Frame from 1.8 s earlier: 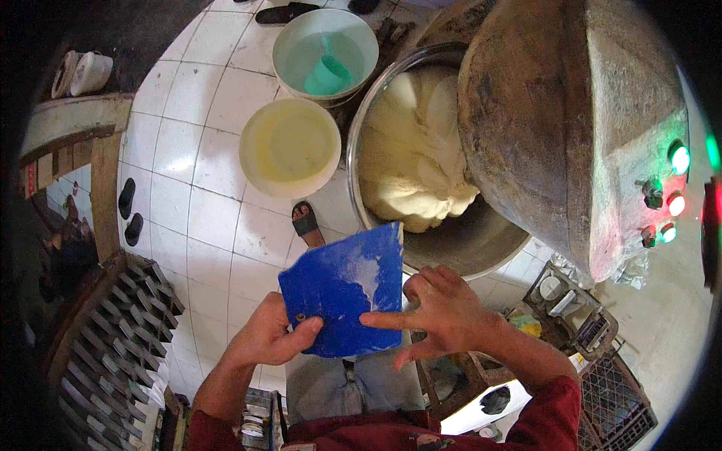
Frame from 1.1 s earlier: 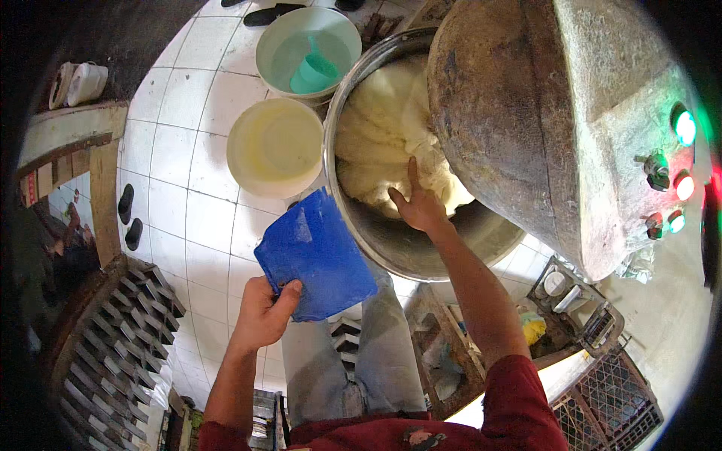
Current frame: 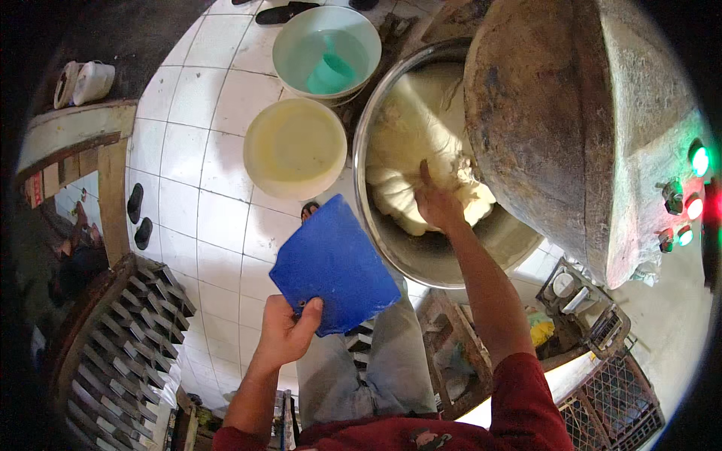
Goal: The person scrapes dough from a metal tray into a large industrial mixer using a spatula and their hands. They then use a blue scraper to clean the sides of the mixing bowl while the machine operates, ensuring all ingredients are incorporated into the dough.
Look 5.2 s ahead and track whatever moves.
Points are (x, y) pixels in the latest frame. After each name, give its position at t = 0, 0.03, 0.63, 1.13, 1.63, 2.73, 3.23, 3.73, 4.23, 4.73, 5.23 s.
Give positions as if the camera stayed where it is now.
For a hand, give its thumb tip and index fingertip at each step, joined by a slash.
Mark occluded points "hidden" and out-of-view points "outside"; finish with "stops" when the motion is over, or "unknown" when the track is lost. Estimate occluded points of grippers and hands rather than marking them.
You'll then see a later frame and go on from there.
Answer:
blue plastic dough scraper: (333, 268) (328, 267) (331, 306) (325, 266) (336, 269) (333, 256) (336, 233) (355, 251) (341, 247) (367, 311) (365, 278)
left hand: (320, 302)/(321, 312) (313, 301)/(316, 312) (308, 341)/(315, 313) (312, 310)/(314, 302) (295, 277)/(289, 264) (323, 300)/(322, 282) (315, 273)/(335, 266) (341, 288)/(347, 276) (311, 275)/(321, 280) (346, 350)/(337, 352) (347, 306)/(337, 317)
right hand: (413, 191)/(425, 165) (413, 196)/(423, 169) (409, 300)/(365, 290) (412, 209)/(415, 169) (402, 287)/(394, 287) (411, 231)/(413, 182) (398, 301)/(404, 247) (399, 233)/(399, 192) (412, 302)/(397, 261) (414, 343)/(375, 305) (409, 195)/(420, 166)

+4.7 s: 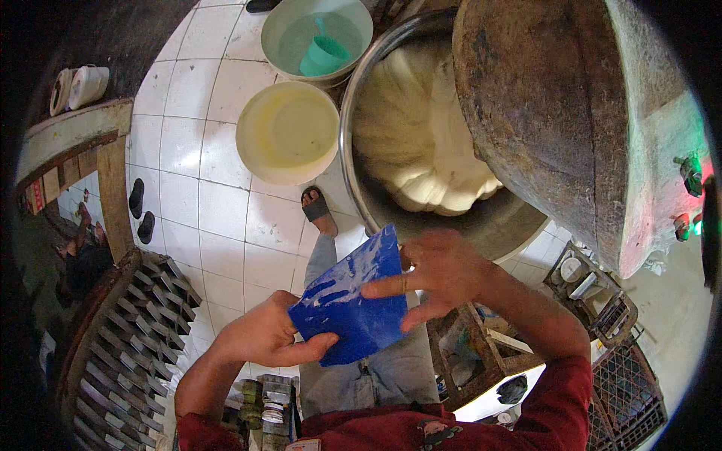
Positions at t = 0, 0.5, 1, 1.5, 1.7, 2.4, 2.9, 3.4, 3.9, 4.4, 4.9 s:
blue plastic dough scraper: (353, 299) (354, 263) (355, 243) (353, 245) (340, 225) (349, 253) (309, 234) hidden hidden hidden hidden
left hand: (334, 339)/(325, 341) (337, 292)/(328, 303) (350, 285)/(342, 290) (353, 278)/(340, 289) (334, 260)/(331, 276) (354, 289)/(352, 289) (305, 278)/(311, 275) unknown
right hand: (409, 332)/(366, 291) (407, 174)/(419, 145) (349, 327)/(330, 262) (380, 199)/(394, 150) (419, 167)/(430, 144) (346, 250)/(340, 191) (418, 213)/(419, 181) (454, 270)/(460, 243) (459, 279)/(463, 260) (296, 230)/(302, 223) (298, 71)/(302, 65)

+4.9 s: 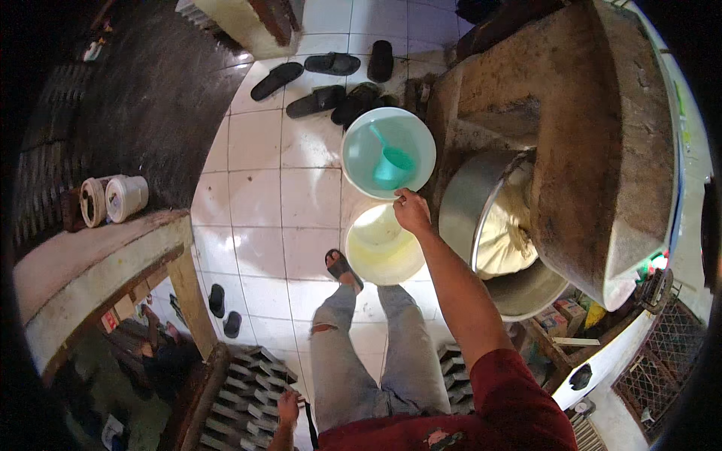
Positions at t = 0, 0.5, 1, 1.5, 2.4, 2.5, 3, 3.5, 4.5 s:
green plastic water dipper: (394, 167) (394, 167) (370, 170) (398, 143) (554, 310) (559, 311) (557, 307) stops
left hand: (294, 393)/(296, 393) (267, 362)/(270, 364) (245, 342)/(249, 344) (224, 325)/(228, 326) (275, 335)/(273, 335) (275, 335)/(273, 336) (274, 336)/(272, 335) (277, 339)/(275, 338) (278, 340)/(277, 338)
right hand: (400, 201)/(399, 193) (397, 156)/(387, 147) (385, 191)/(396, 189) (388, 186)/(382, 197) (527, 343)/(519, 345) (531, 340)/(523, 343) stops

